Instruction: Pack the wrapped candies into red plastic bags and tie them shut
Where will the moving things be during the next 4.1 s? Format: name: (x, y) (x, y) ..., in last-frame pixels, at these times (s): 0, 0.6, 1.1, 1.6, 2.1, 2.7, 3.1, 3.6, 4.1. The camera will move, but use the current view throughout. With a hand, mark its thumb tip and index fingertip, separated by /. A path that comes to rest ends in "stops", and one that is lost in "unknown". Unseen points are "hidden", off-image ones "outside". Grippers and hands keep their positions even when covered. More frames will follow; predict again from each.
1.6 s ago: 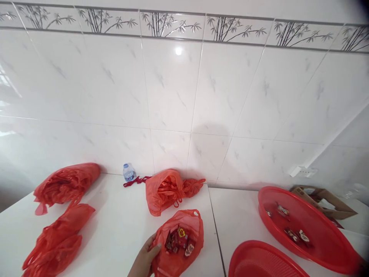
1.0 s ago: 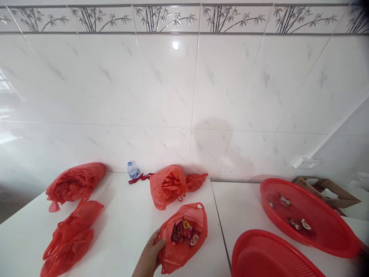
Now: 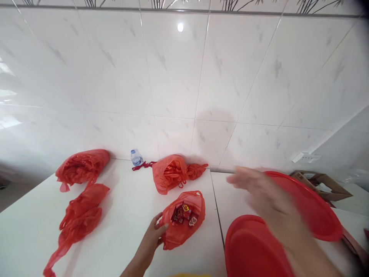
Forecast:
red plastic bag: (182, 219) (176, 212) (181, 216) (186, 230) (183, 248) (183, 239) (185, 238) (186, 238) (186, 246)
left hand: (169, 221)/(163, 212) (161, 213)/(155, 201) (148, 214)/(150, 204) (169, 205)/(176, 193) (183, 218)/(188, 213) (180, 212)/(179, 216) (181, 217)/(181, 220) (163, 235)/(165, 236) (189, 251)/(191, 228)

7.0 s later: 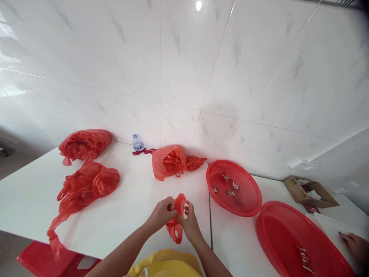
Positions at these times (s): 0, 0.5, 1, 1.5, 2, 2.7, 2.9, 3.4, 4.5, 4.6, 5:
red plastic bag: (176, 218) (179, 207) (182, 193) (184, 211) (183, 214) (183, 223) (188, 217) (171, 201) (165, 188) (167, 191) (169, 193)
round red plastic basket: (234, 188) (234, 188) (234, 188) (234, 188) (234, 188) (234, 188) (234, 188) (226, 192) (220, 231) stops
red and gold wrapped candy: (226, 177) (226, 177) (226, 177) (226, 177) (226, 177) (226, 177) (226, 177) (226, 177) (218, 203) (217, 206) (208, 199)
left hand: (172, 213)/(168, 210) (152, 195)/(157, 192) (157, 199)/(156, 201) (159, 197)/(158, 199) (162, 192)/(160, 196) (170, 197)/(167, 197) (168, 195)/(167, 194) (149, 188)/(151, 186) (143, 188)/(144, 183) (146, 192)/(147, 188) (149, 193)/(149, 194)
right hand: (180, 212)/(184, 204) (207, 207)/(206, 205) (206, 215)/(204, 216) (218, 216)/(220, 220) (218, 212)/(218, 214) (186, 228)/(183, 222) (217, 200)/(215, 194) (217, 218)/(214, 209) unknown

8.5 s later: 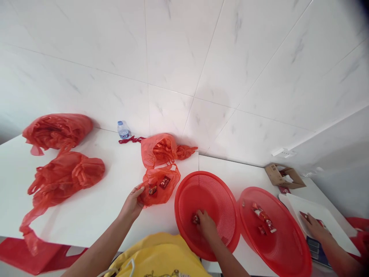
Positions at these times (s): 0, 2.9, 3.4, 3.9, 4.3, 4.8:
red plastic bag: (160, 185) (157, 189) (157, 188) (154, 189) stops
round red plastic basket: (207, 215) hidden (268, 185) stops
round red plastic basket: (274, 232) (274, 232) (269, 201) (270, 236) (274, 244) (274, 244)
handful of wrapped candies: (197, 219) (158, 190) (156, 191) (154, 191) stops
left hand: (146, 187)/(145, 184) (144, 192)/(140, 189) (141, 192)/(137, 190) (138, 195)/(136, 191) (137, 198)/(133, 194) (139, 192)/(137, 186)

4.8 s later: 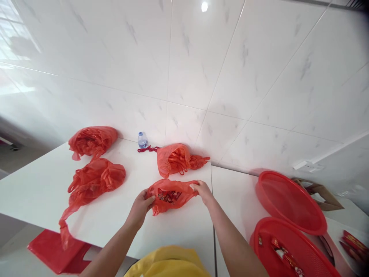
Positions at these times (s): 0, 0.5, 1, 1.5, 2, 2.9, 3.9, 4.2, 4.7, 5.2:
red plastic bag: (171, 195) (191, 206) (193, 205) (193, 211) (188, 212) (189, 217) (187, 220) (186, 224) stops
handful of wrapped candies: (169, 197) (189, 209) (193, 207) (191, 210) hidden hidden hidden hidden hidden hidden
left hand: (158, 195)/(156, 190) (177, 198)/(182, 192) (170, 190)/(174, 180) (161, 202)/(163, 187) unknown
right hand: (191, 184)/(192, 185) (217, 208)/(220, 215) (222, 200)/(220, 204) (217, 218)/(223, 203) (200, 212)/(198, 211) (207, 208)/(204, 206) (185, 212)/(187, 200) (189, 209)/(193, 213) (196, 206)/(193, 214) (194, 213)/(191, 210)

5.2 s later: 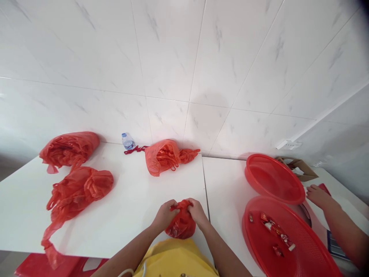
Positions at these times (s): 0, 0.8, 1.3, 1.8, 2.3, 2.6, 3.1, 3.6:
red plastic bag: (181, 221) (180, 221) (182, 222) (179, 222) (101, 185) (98, 190) stops
left hand: (176, 210)/(176, 211) (165, 222)/(168, 200) (176, 229)/(180, 219) (168, 227)/(171, 225) (110, 198)/(106, 188) (150, 218)/(147, 201) (152, 222)/(148, 203) (153, 226)/(148, 203)
right hand: (187, 207)/(184, 205) (197, 215)/(201, 206) (178, 230)/(180, 214) unknown

